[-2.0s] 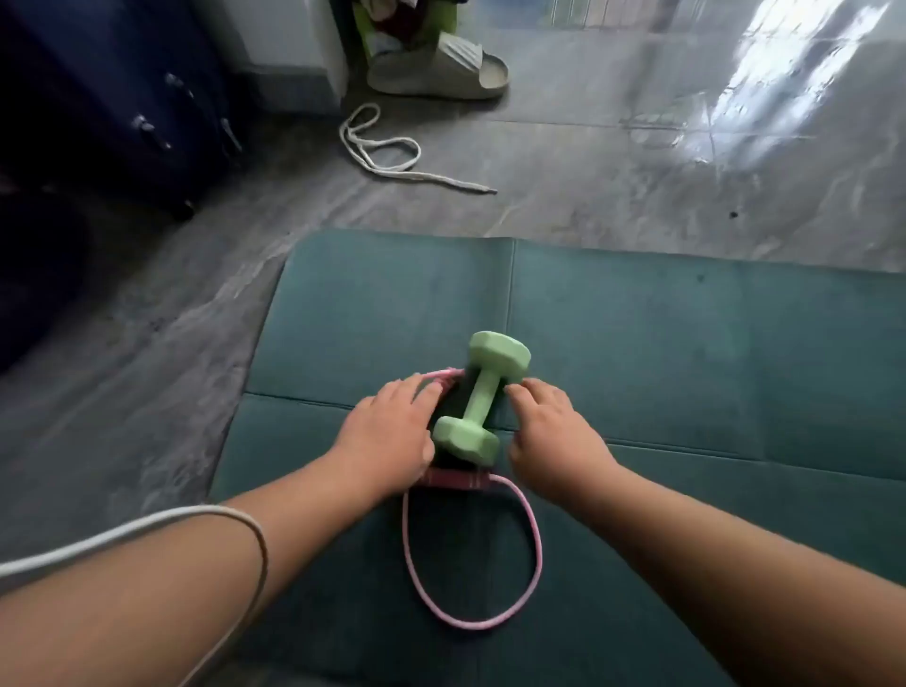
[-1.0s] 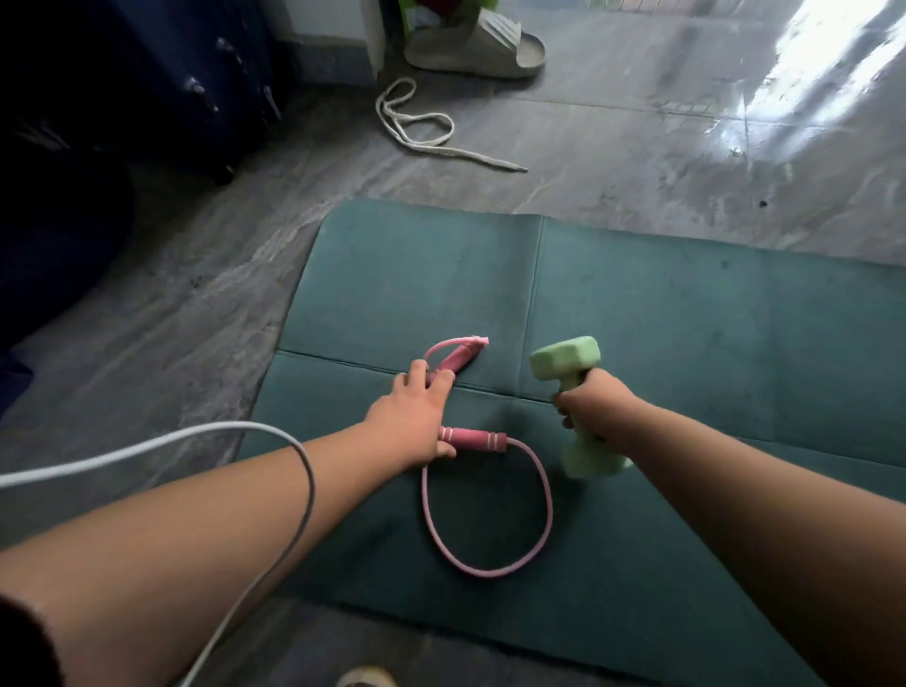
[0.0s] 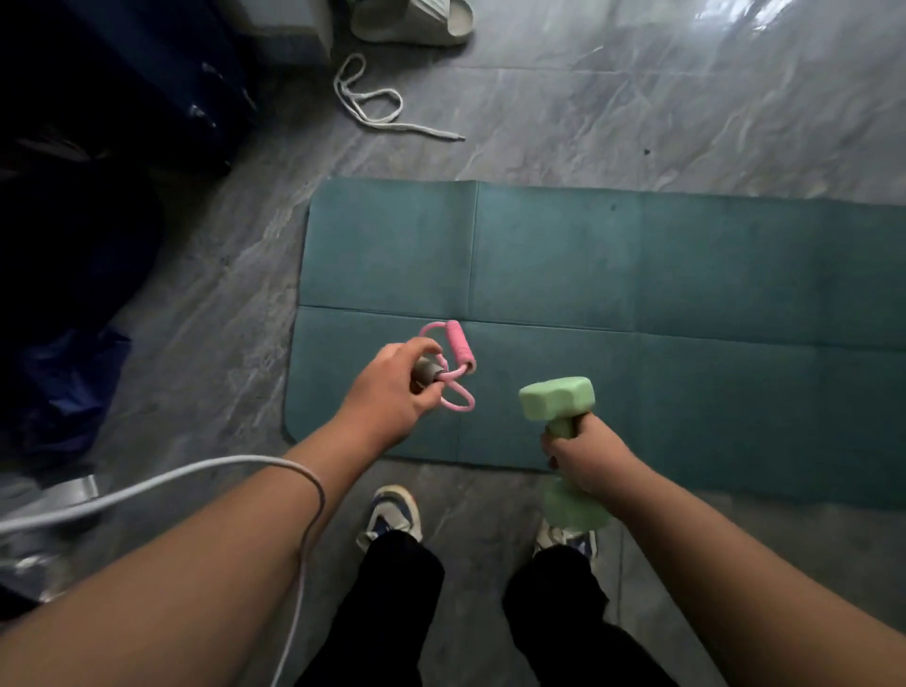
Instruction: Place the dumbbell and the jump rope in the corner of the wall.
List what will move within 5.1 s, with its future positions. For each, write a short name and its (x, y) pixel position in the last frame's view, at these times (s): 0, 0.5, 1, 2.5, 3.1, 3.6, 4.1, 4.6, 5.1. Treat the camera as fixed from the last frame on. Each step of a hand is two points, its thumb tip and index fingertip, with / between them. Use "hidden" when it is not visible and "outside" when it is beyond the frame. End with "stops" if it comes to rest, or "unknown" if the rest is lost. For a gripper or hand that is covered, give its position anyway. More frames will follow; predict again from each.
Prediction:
green dumbbell: (566, 450) hidden hidden hidden hidden hidden hidden outside outside
pink jump rope: (449, 367) hidden hidden hidden hidden hidden hidden outside outside

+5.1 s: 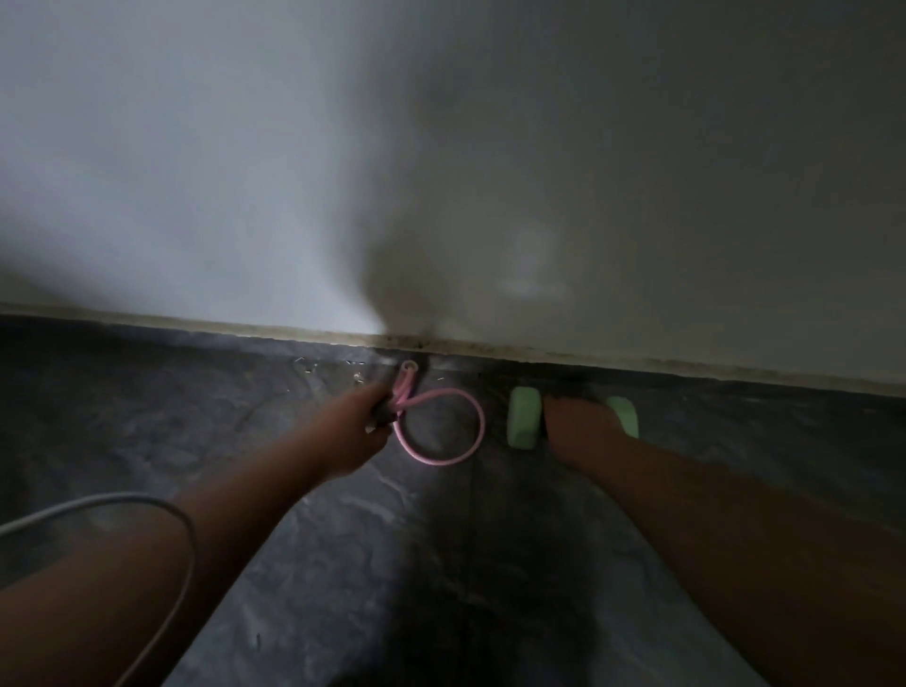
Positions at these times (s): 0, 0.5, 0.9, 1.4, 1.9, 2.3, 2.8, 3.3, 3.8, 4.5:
pink jump rope: (429, 415) (428, 413) (411, 424) (407, 439) (416, 432) (347, 376) (397, 426) (402, 431) (414, 414) (311, 399)
left hand: (385, 429)/(393, 410) (409, 426)/(410, 395) (390, 436)/(401, 388) (381, 414)/(375, 390) (399, 442)/(398, 393) (345, 404)/(335, 334) (366, 417)/(374, 386) (374, 486)/(388, 457) (374, 451)/(390, 421) (174, 549)/(212, 439)
right hand: (539, 416)/(540, 415) (543, 401)/(540, 397) (455, 432)/(435, 391) (412, 420)/(405, 400) (417, 403)/(412, 378) (373, 355)/(375, 341) (441, 410)/(448, 382) (448, 442)/(429, 423) (467, 443)/(463, 436) (450, 524)/(439, 412)

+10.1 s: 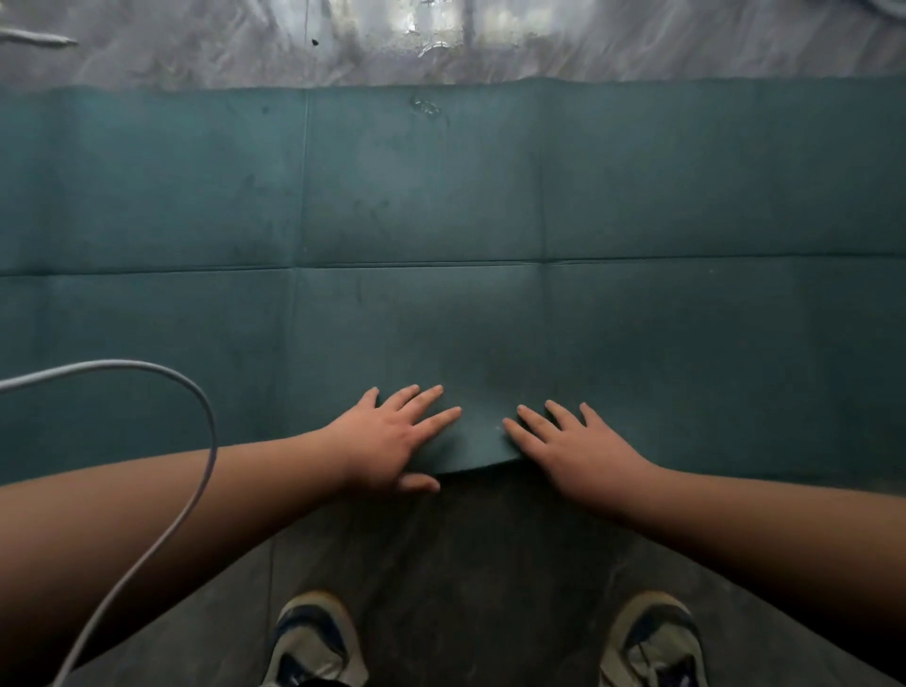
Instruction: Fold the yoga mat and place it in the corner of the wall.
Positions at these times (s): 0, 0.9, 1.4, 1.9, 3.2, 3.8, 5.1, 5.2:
green and teal yoga mat: (460, 276) (444, 197) (469, 186) (450, 202) (505, 197) (509, 201) (601, 285) (613, 283)
left hand: (438, 480)/(458, 403) (373, 186)/(382, 121) (409, 174)/(426, 109) (428, 163)/(426, 118) (494, 249)/(501, 199) (435, 257)/(488, 210) (721, 350)/(758, 295) (735, 361)/(771, 309)
right hand: (547, 452)/(506, 412) (543, 280)/(508, 218) (507, 214)/(493, 143) (486, 175)/(489, 129) (579, 250)/(564, 195) (612, 267)/(562, 219) (878, 379)/outside (890, 374)/outside

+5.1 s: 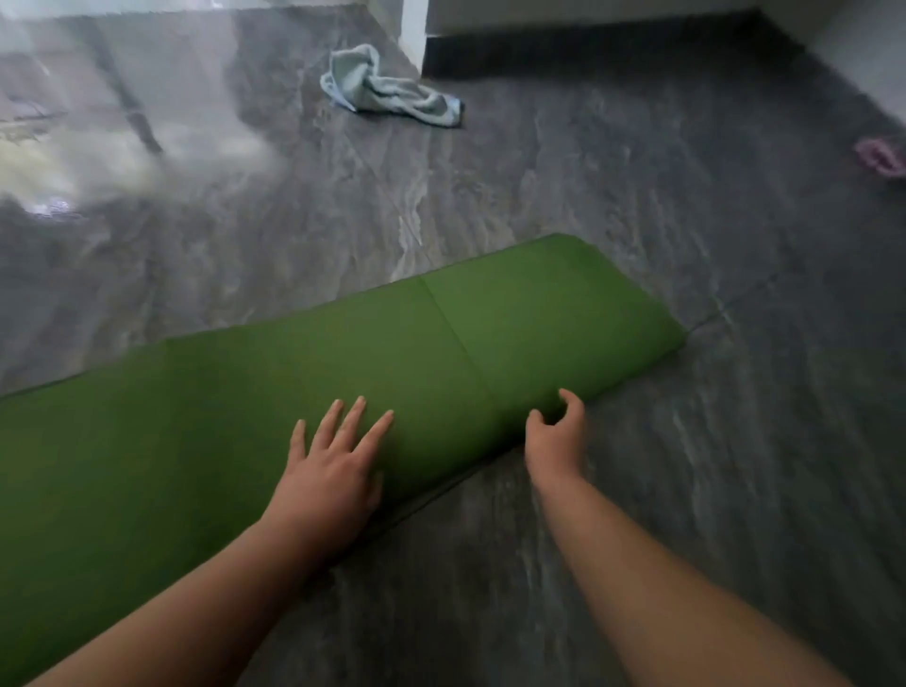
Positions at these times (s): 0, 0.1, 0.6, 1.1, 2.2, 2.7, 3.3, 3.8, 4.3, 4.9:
green and teal yoga mat: (297, 418) (316, 407) (340, 392) (109, 507) (91, 510) (86, 510) (54, 526) (53, 530) (47, 528) outside
left hand: (383, 468)/(388, 400) (406, 469)/(411, 405) (360, 451)/(364, 385) (154, 557)/(169, 536) (199, 549)/(194, 505) (99, 633)/(145, 565) (153, 627)/(164, 538) (154, 626)/(177, 547) (143, 633)/(134, 548) (63, 471)/outside
right hand: (534, 415)/(560, 396) (542, 404)/(575, 399) (530, 371)/(545, 344) (397, 533)/(374, 445) (298, 570)/(247, 527) (296, 582)/(257, 517) (288, 579)/(254, 544) (259, 586)/(239, 549) (279, 565)/(243, 526) (158, 429)/(141, 331)

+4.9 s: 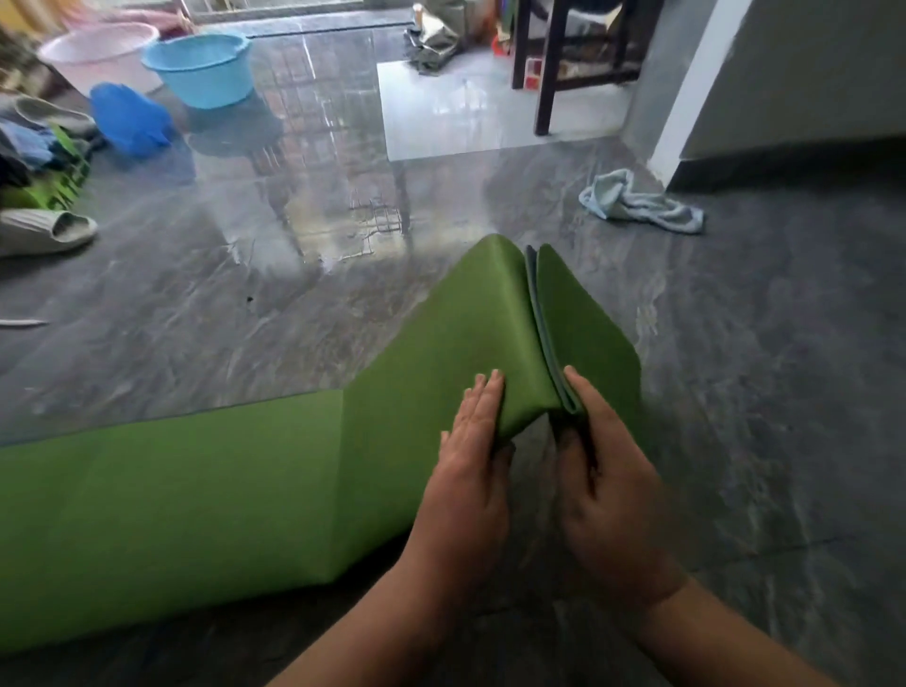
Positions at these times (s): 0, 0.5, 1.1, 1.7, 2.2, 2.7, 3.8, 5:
green and teal yoga mat: (403, 432) (369, 462) (253, 486) (214, 511) (266, 489) (299, 498) (317, 501) (278, 367)
left hand: (501, 442)/(506, 368) (473, 478)/(472, 401) (152, 573)/(148, 522) (97, 655)/(98, 573) (222, 608)/(246, 555) (310, 567)/(318, 527) (288, 613)/(284, 554) (261, 417)/(239, 349)
right hand: (567, 432)/(569, 371) (482, 453)/(523, 380) (206, 528)/(228, 461) (170, 665)/(149, 584) (322, 599)/(286, 536) (373, 504)/(358, 477) (388, 637)/(363, 552) (333, 404)/(322, 324)

